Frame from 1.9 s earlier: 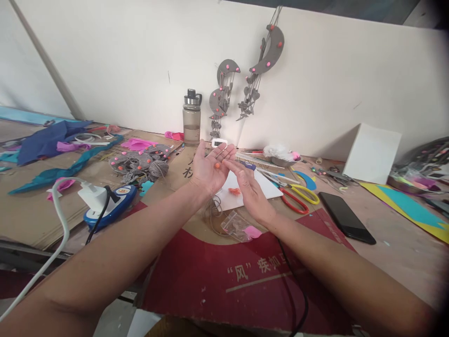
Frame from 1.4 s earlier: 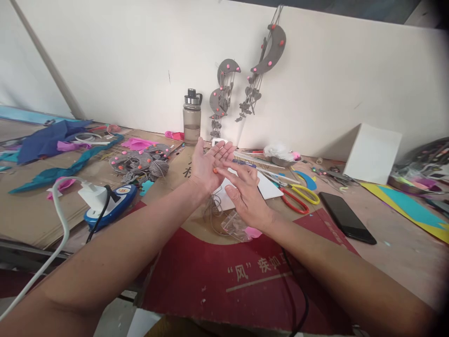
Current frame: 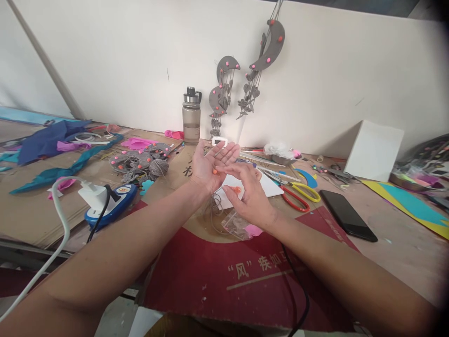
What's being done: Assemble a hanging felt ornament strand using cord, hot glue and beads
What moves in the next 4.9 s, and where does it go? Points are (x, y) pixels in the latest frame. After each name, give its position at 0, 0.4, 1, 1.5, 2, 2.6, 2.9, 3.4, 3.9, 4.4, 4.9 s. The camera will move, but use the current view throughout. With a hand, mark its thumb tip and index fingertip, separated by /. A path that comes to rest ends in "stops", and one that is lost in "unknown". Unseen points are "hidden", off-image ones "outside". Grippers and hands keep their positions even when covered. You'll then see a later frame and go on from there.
small orange clay ball: (215, 172) (212, 172) (214, 174) (212, 170) (210, 170) (213, 172) (217, 178) (203, 177) (192, 175) hidden hidden
left hand: (202, 138)/(222, 140) (199, 136)/(221, 138) (198, 136)/(220, 139) (199, 136)/(218, 138) (199, 136)/(220, 139) (200, 136)/(219, 141) (204, 138)/(223, 144) (159, 120)/(177, 118) (162, 123)/(174, 122) (168, 121)/(177, 123) (235, 185)/(235, 182)
right hand: (224, 188)/(220, 171) (220, 193)/(217, 168) (219, 195)/(213, 175) (217, 198)/(212, 172) (217, 195)/(214, 163) (221, 184)/(220, 158) (218, 178)/(226, 160) (212, 180)/(214, 165) (194, 181)/(184, 175) (199, 165)/(196, 163) (249, 183)/(244, 185)

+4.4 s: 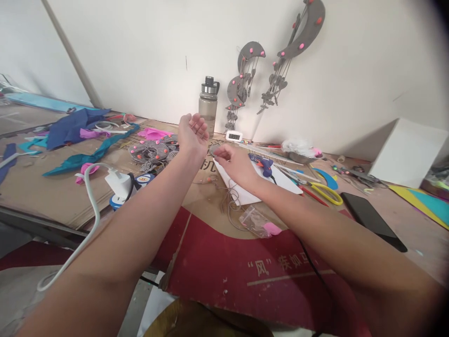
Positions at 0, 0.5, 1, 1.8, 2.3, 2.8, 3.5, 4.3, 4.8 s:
small orange clay ball: hidden hidden hidden hidden (213, 164) (206, 167) (293, 142) hidden hidden
small clear bag of orange clay: (257, 186) (257, 186) (262, 186) (248, 135) (224, 121) (223, 120) (269, 152) (268, 159) (272, 158)
left hand: (188, 110)/(198, 113) (254, 181)/(253, 178) (264, 192)/(263, 191) (251, 138)/(243, 136) (232, 123)/(219, 118) (228, 126)/(219, 118) (267, 165)/(263, 150) (264, 172)/(265, 153) (266, 156)/(260, 158)
right hand: (218, 158)/(214, 156) (269, 180)/(263, 181) (281, 180)/(276, 182) (289, 214)/(280, 212) (217, 171)/(209, 167) (215, 163)/(208, 162) (299, 145)/(291, 145) (282, 162)/(289, 149) (280, 162)/(278, 162)

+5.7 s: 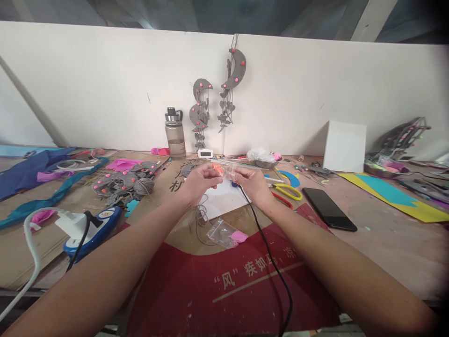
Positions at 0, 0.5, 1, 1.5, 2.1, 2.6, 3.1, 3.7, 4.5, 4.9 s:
small clear bag of orange clay: (223, 170) (222, 169) (224, 174) (222, 176) (226, 178) stops
left hand: (224, 180)/(222, 171) (222, 172)/(216, 174) (224, 177)/(220, 179) (225, 180)/(222, 182) (222, 174)/(221, 179) stops

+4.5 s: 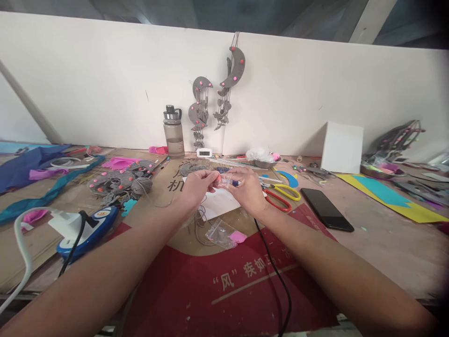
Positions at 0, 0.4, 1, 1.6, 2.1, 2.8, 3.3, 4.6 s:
left hand: (221, 172)/(219, 181) (221, 175)/(221, 178) (221, 175)/(220, 175) (222, 173)/(219, 176) (227, 183)/(220, 180) (227, 183)/(219, 178) (225, 183)/(219, 177) (221, 177)/(218, 181)
right hand: (223, 181)/(220, 177) (224, 179)/(221, 177) (222, 179)/(221, 179) (226, 177)/(223, 176) (231, 175)/(225, 174) (228, 177)/(224, 176) (225, 178)/(222, 177) (224, 181)/(221, 180)

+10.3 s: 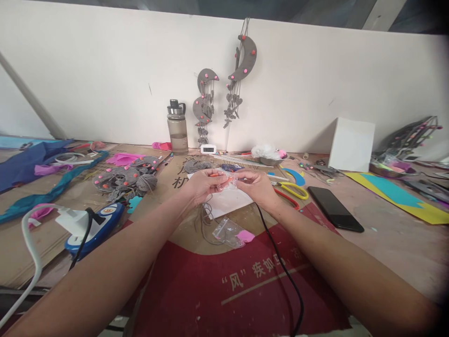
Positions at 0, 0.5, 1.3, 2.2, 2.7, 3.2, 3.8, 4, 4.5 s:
left hand: (231, 178)/(225, 178) (225, 177)/(223, 181) (188, 146)/(213, 146) (186, 147)/(215, 146) (180, 144)/(210, 143) (179, 145)/(208, 144) (187, 147)/(214, 149) (182, 146)/(209, 147) (181, 147)/(207, 148)
right hand: (232, 182)/(229, 180) (239, 174)/(239, 173) (206, 199)/(205, 176) (203, 210)/(202, 178) (203, 214)/(200, 181) (202, 220)/(196, 184) (203, 213)/(200, 176) (202, 223)/(199, 181) (201, 223)/(200, 178)

